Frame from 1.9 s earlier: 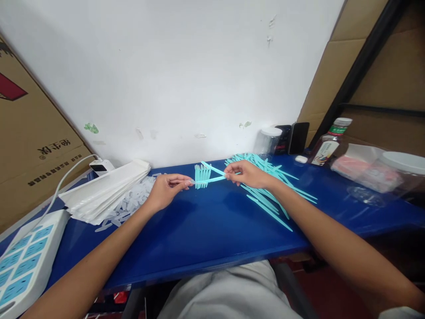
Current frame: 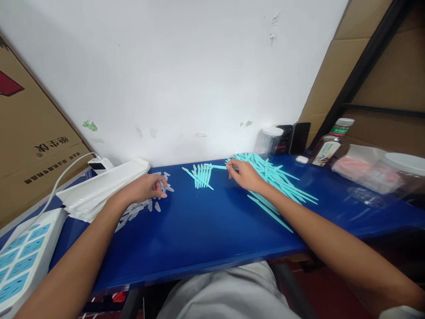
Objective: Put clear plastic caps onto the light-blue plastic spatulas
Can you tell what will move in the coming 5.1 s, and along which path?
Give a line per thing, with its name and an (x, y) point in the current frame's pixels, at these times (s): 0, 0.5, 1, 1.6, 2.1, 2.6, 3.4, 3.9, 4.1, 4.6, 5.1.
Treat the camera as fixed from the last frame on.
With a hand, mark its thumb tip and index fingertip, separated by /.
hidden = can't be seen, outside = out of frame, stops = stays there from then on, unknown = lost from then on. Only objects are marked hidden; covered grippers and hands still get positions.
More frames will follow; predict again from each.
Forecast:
light-blue plastic spatula: (223, 167) (223, 167) (223, 167) (216, 173) (209, 179) (209, 178) (214, 175) (214, 175) (215, 174) (215, 169) (215, 169)
handful of clear plastic caps: hidden (165, 186) (167, 179) (180, 181) (181, 182) (181, 181) (183, 184) stops
left hand: (168, 196)/(166, 190) (176, 189)/(170, 176) (174, 176)/(168, 184) (185, 172)/(186, 179) (188, 172)/(187, 178) (188, 172)/(190, 177) (192, 178)/(192, 185) stops
right hand: (228, 167)/(228, 172) (230, 166)/(230, 171) (229, 166)/(230, 172) (220, 172)/(221, 177) (218, 178)/(220, 183) (219, 176)/(222, 182) (222, 171)/(223, 178) (221, 171)/(223, 177) (222, 169)/(221, 174) (223, 168)/(218, 165) (223, 168)/(218, 165)

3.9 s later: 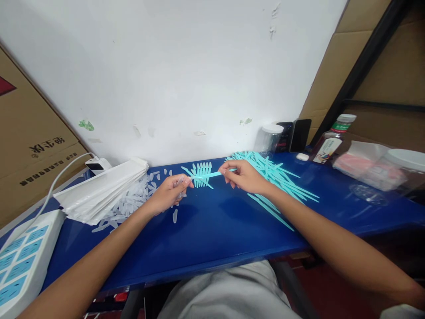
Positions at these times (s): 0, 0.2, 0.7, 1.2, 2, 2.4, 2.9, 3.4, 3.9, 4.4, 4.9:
light-blue plastic spatula: (213, 175) (214, 173) (214, 168) (214, 168) (230, 163) (214, 176) stops
bunch of light-blue spatulas: hidden hidden hidden hidden hidden hidden hidden hidden (268, 154) (246, 152) (216, 173)
left hand: (191, 179)/(191, 188) (190, 177)/(190, 187) (189, 177)/(190, 186) (190, 177)/(191, 187) (189, 176)/(190, 185) (190, 179)/(195, 186) (191, 178)/(196, 183) (190, 178)/(195, 183) (189, 178)/(195, 183) (188, 175)/(194, 181) (185, 173)/(193, 171)
right hand: (220, 170)/(222, 176) (221, 168)/(220, 173) (222, 167)/(217, 164) (222, 167)/(217, 164) (232, 160)/(233, 161) (229, 165)/(228, 168) (251, 162)/(259, 158) (259, 171)/(272, 170) (267, 157)/(270, 157) (250, 155)/(255, 161) (225, 175)/(233, 181)

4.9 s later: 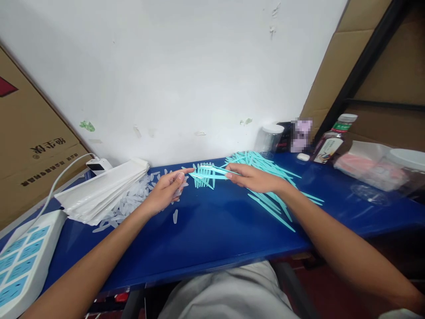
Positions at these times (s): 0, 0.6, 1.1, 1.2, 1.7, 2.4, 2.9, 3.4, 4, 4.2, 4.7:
bunch of light-blue spatulas: (216, 173) (216, 177) (216, 180) (216, 179) (215, 182) (213, 183) (222, 167) (221, 170) (214, 181) stops
left hand: (186, 174)/(193, 171) (185, 174)/(192, 173) (187, 178)/(193, 171) (186, 178)/(192, 170) (190, 180)/(195, 172) (190, 176)/(191, 165) (185, 171)/(189, 171) (188, 173)/(190, 179) (185, 169)/(182, 178) stops
right hand: (226, 176)/(233, 181) (223, 178)/(234, 184) (224, 181)/(233, 186) (225, 181)/(234, 185) (222, 184)/(230, 189) (213, 185)/(222, 191) (226, 168)/(234, 176) (225, 171)/(234, 177) (219, 180)/(229, 185) (220, 178)/(227, 184) (222, 178)/(231, 183)

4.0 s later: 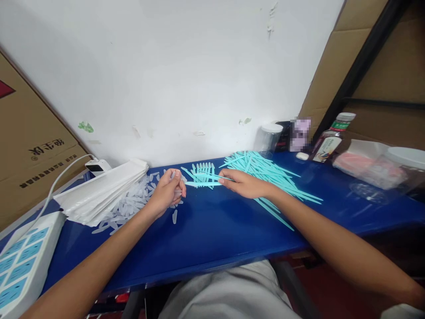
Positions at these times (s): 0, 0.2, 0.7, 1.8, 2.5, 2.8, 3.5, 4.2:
bunch of light-blue spatulas: (212, 181) (212, 179) (213, 179) (211, 185) (218, 186) (216, 192) (219, 195) (215, 196)
handful of clear plastic caps: (178, 187) (178, 189) (176, 188) (182, 189) (179, 195) (179, 199) (178, 203) (178, 204)
left hand: (183, 170)/(180, 178) (183, 170)/(180, 181) (182, 169)/(178, 179) (190, 175)/(188, 186) (187, 175)/(185, 192) (188, 175)/(188, 195) (193, 183)/(184, 197) (186, 173)/(201, 174)
right hand: (217, 180)/(227, 185) (218, 178)/(226, 183) (220, 178)/(229, 183) (216, 184)/(226, 190) (222, 181)/(232, 186) (218, 187)/(227, 195) (219, 186)/(228, 200) (214, 187)/(221, 201)

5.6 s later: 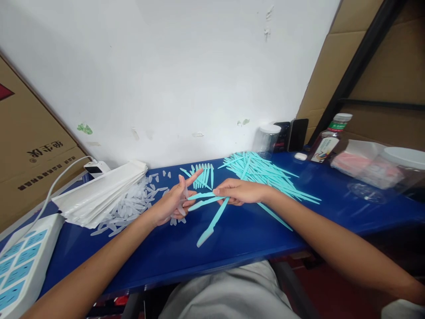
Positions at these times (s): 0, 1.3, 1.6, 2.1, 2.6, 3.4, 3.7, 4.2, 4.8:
bunch of light-blue spatulas: (215, 201) (219, 193) (219, 193) (218, 194) (214, 199) (215, 194) (216, 193) (216, 206) (219, 174)
left hand: (185, 175)/(202, 176) (195, 184)/(194, 196) (191, 180)/(186, 193) (190, 178)/(194, 186) (191, 178)/(188, 189) (194, 180)/(194, 195) (195, 182)/(193, 198) (203, 194)/(195, 212) (176, 167)/(181, 183)
right hand: (213, 192)/(224, 205) (219, 185)/(232, 194) (220, 184)/(234, 193) (219, 188)/(234, 192) (212, 190)/(224, 202) (215, 185)/(223, 198) (217, 185)/(225, 197) (214, 196)/(224, 208) (221, 167)/(221, 177)

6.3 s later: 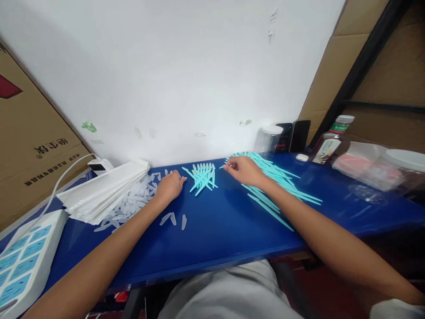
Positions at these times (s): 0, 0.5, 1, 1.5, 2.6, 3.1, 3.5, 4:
pair of light-blue spatulas: (269, 209) (269, 209) (258, 202) (246, 196) (222, 185) (222, 188) (220, 193) (220, 191)
clear plastic cap: hidden (181, 178) (188, 179) (190, 181) (200, 190) (202, 192) (203, 198) (203, 197)
left hand: (186, 178)/(181, 180) (183, 178)/(179, 182) (191, 180)/(187, 183) (192, 182)/(188, 185) (202, 193)/(196, 198) (203, 195)/(195, 201) (207, 200)/(196, 206) (207, 202)/(200, 196)
right hand: (225, 167)/(228, 172) (255, 193)/(261, 187) (256, 203)/(258, 200) (244, 198)/(245, 195) (223, 188)/(225, 189) (222, 191)/(224, 191) (219, 197)/(222, 199) (221, 193)/(222, 195)

